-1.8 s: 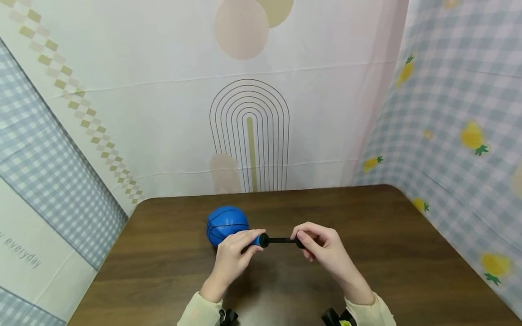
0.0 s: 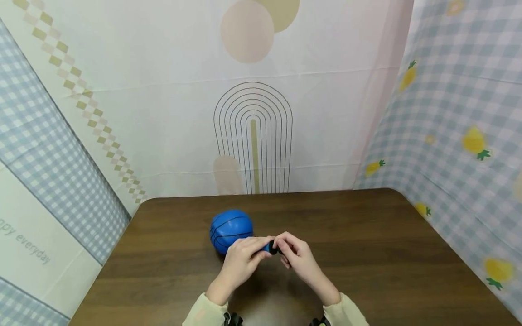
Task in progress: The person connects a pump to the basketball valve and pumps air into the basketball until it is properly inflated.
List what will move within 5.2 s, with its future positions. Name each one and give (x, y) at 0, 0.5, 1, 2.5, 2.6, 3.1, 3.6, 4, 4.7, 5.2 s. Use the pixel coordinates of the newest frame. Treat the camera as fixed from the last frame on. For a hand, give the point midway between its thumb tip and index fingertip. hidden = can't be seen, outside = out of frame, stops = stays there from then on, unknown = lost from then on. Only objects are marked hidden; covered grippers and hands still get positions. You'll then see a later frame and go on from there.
right hand: (278, 244) (301, 235) (282, 242) (278, 243) (278, 243) (294, 238) (276, 245) (282, 243) (282, 245) (274, 247)

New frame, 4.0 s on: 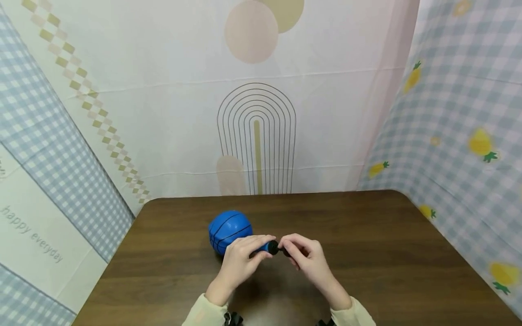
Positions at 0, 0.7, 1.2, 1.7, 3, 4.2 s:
left hand: (276, 246) (276, 246) (279, 250) (255, 246) (249, 240) (251, 241)
right hand: (285, 245) (285, 246) (277, 249) (288, 250) (283, 239) (275, 252)

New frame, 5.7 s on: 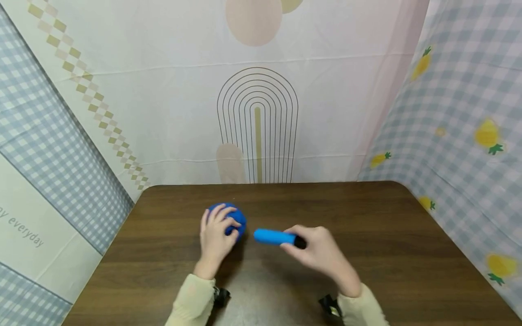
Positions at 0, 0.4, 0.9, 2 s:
blue and black hand pump: (277, 238) (296, 228) (303, 237) (305, 249)

